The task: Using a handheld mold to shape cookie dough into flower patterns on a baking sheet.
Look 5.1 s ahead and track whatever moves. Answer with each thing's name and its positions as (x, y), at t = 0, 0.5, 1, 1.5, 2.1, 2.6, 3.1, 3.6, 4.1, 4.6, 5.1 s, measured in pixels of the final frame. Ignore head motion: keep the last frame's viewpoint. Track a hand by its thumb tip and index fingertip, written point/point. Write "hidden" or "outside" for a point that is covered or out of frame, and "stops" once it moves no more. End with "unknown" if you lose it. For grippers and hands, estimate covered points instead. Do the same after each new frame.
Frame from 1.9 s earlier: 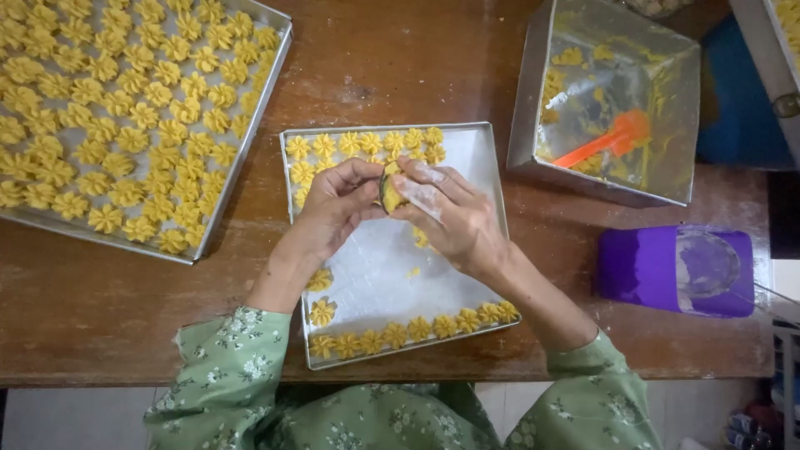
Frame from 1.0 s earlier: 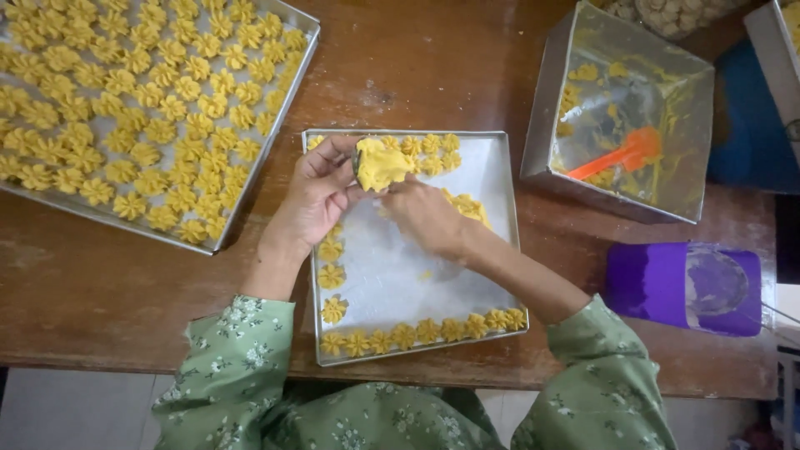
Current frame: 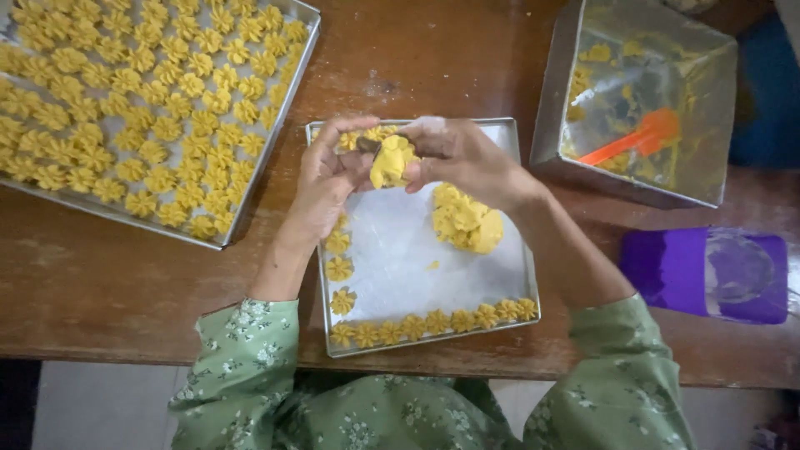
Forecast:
metal cone cookie mold filled with yellow dough: (385, 156) (363, 163) (358, 172) (358, 178) (355, 177) (367, 163) (443, 210) (442, 216) (423, 195) (421, 192) (416, 196)
left hand: (377, 160)/(375, 121) (346, 157)/(358, 138) (341, 160)/(329, 104) (342, 164)/(330, 107) (339, 168)/(327, 113) (336, 147)/(341, 120) (441, 217)/(446, 197) (441, 221)/(449, 201) (422, 197)/(427, 175) (419, 195)/(426, 173) (412, 196)/(420, 172)
right hand: (395, 181)/(384, 147) (358, 169)/(348, 149) (364, 175)/(353, 165) (371, 167)/(353, 172) (364, 168)/(355, 168) (404, 156)/(382, 165) (447, 205)/(445, 188) (451, 215)/(431, 185) (433, 207)/(427, 175) (440, 212)/(430, 200) (425, 214)/(409, 167)

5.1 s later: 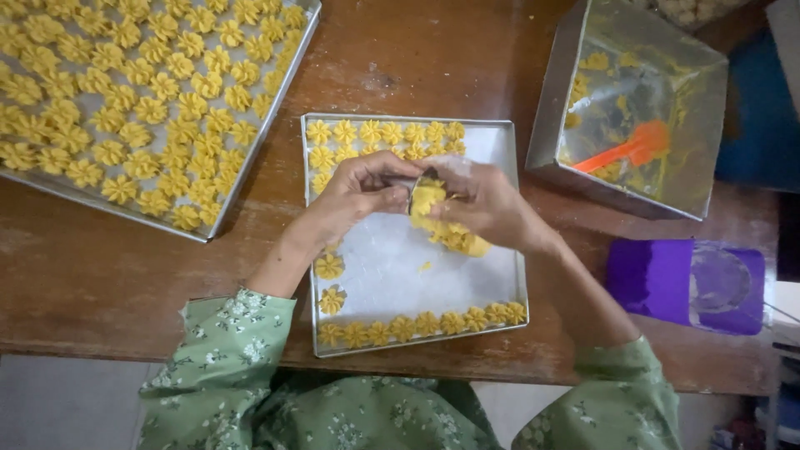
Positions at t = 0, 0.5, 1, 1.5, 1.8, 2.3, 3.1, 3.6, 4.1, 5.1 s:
metal cone cookie mold filled with yellow dough: (415, 193) (393, 168) (385, 170) (382, 169) (382, 167) (381, 168) (393, 163) (395, 162) (406, 155) (378, 155)
left hand: (410, 193)/(419, 169) (380, 166)/(392, 114) (366, 167)/(371, 106) (362, 173)/(365, 111) (364, 170)/(362, 100) (366, 168)/(363, 106) (353, 151)/(360, 123) (364, 185)/(383, 138) (355, 190)/(381, 137) (370, 165)/(370, 136)
right hand: (424, 212)/(409, 163) (378, 182)/(405, 182) (383, 175)/(371, 165) (396, 170)/(377, 174) (396, 155)/(382, 159) (397, 163)/(377, 161) (412, 168)/(392, 163) (416, 175)/(386, 173) (420, 160)/(390, 154) (411, 156)/(390, 130)

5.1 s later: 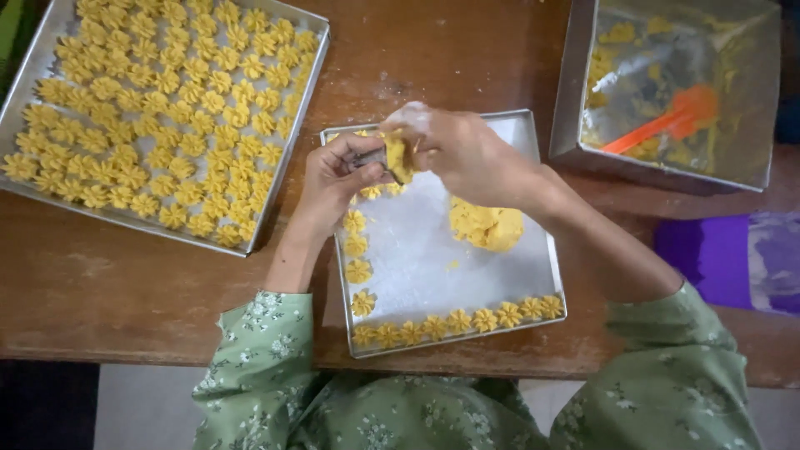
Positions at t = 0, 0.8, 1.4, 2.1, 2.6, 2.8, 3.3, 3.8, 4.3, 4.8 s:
metal cone cookie mold filled with yellow dough: (389, 156) (388, 150) (392, 163) (369, 213) (367, 197) (375, 199) (367, 199) (368, 198) (370, 199) (385, 193)
left hand: (384, 166)/(382, 140) (382, 160)/(378, 122) (383, 169)/(385, 131) (351, 221)/(359, 164) (346, 195)/(351, 136) (349, 201)/(359, 139) (346, 200)/(340, 138) (349, 201)/(343, 136) (353, 202)/(348, 139) (346, 189)/(343, 142)
right hand: (418, 153)/(395, 131) (408, 157)/(406, 144) (397, 187)/(383, 158) (375, 216)/(388, 214) (356, 206)/(345, 185) (378, 205)/(374, 198) (386, 198)/(386, 207) (388, 190)/(386, 195) (382, 194)/(381, 191) (407, 192)/(392, 192)

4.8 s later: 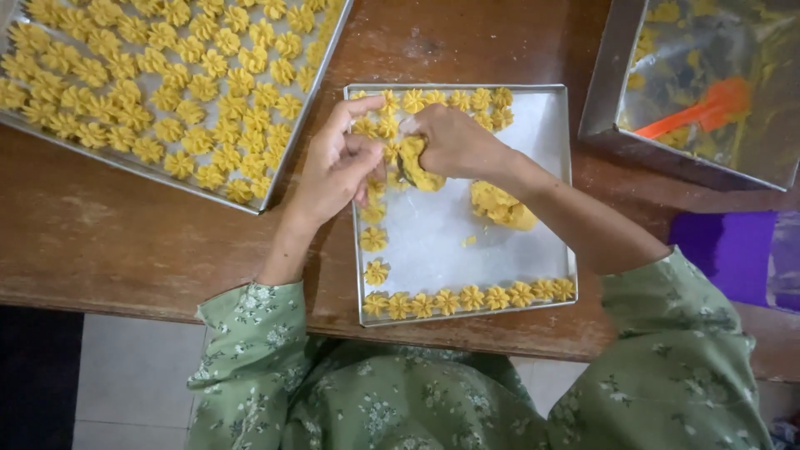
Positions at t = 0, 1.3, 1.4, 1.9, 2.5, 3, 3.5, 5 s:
metal cone cookie mold filled with yellow dough: (411, 161) (434, 150) (438, 145) (437, 143) (406, 125) (399, 122) (419, 140) (484, 148)
left hand: (378, 152)/(380, 100) (391, 178)/(404, 131) (384, 147)/(398, 122) (440, 158)/(443, 130) (402, 136)/(400, 109) (392, 131)/(390, 105) (412, 149)/(412, 119) (452, 147)/(466, 116)
right hand: (435, 162)/(418, 161) (469, 161)/(420, 147) (470, 147)/(425, 145) (449, 122)/(445, 110) (478, 158)/(479, 161) (429, 200)/(427, 200) (440, 182)/(461, 110) (481, 165)/(483, 119)

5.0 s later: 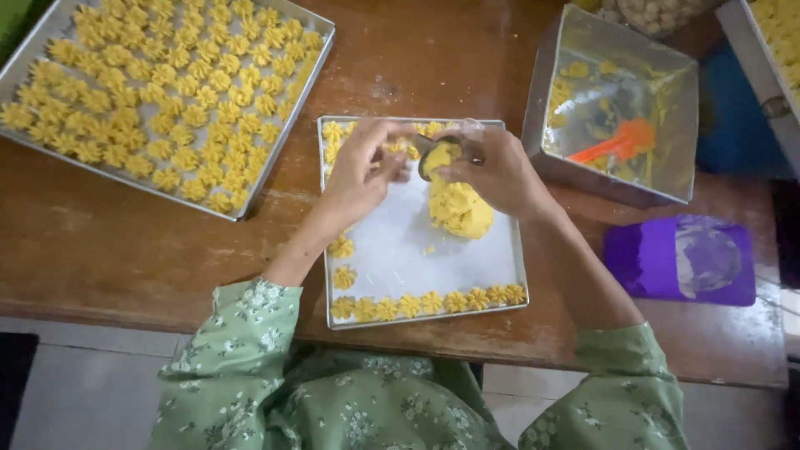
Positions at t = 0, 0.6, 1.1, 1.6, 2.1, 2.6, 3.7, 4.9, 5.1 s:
metal cone cookie mold filled with yellow dough: (432, 156) (416, 147) (411, 152) (409, 153) (409, 155) (427, 145) (400, 117) (416, 128) (408, 143)
left hand: (406, 154)/(416, 129) (395, 142)/(416, 81) (388, 146)/(402, 93) (392, 148)/(402, 88) (394, 149)/(401, 95) (395, 123)/(401, 99) (399, 128)/(396, 102) (407, 130)/(410, 102) (388, 143)/(406, 109)
right hand: (430, 170)/(430, 134) (414, 155)/(405, 141) (422, 152)/(404, 153) (430, 149)/(420, 152) (425, 154)/(414, 157) (437, 149)/(422, 151) (417, 110)/(425, 57) (420, 138)/(418, 111) (406, 151)/(406, 133)

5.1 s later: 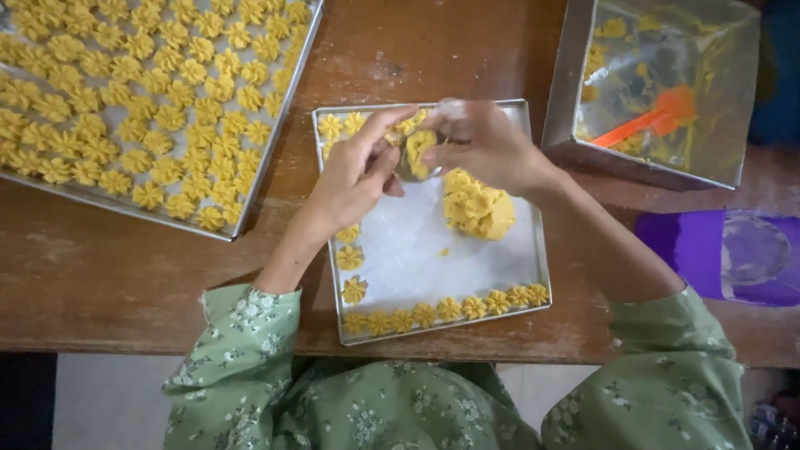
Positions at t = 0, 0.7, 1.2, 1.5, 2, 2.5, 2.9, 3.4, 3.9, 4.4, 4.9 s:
metal cone cookie mold filled with yellow dough: (419, 153) (398, 180) (394, 180) (392, 182) (391, 183) (399, 185) (427, 164) (428, 176) (405, 156) (398, 152) (395, 151)
large lump of yellow dough: (478, 204) (478, 204) (478, 204) (478, 204) (478, 204) (478, 204) (478, 204) (478, 204) (469, 209) (477, 206) (470, 219)
left hand: (396, 152)/(416, 112) (380, 183)/(392, 120) (374, 174)/(374, 105) (370, 178)/(379, 114) (373, 182)/(382, 117) (376, 178)/(387, 123) (399, 146)/(401, 141) (424, 184)/(423, 162) (398, 162)/(397, 140) (391, 159)/(390, 146) (388, 158)/(386, 140)
right hand: (418, 163)/(417, 140) (398, 187)/(391, 152) (414, 174)/(381, 157) (406, 173)/(377, 162) (397, 171)/(383, 156) (397, 177)/(381, 163) (451, 169)/(415, 152) (437, 177)/(435, 168) (443, 253)/(464, 187) (463, 209)/(460, 198) (453, 227)/(456, 196)

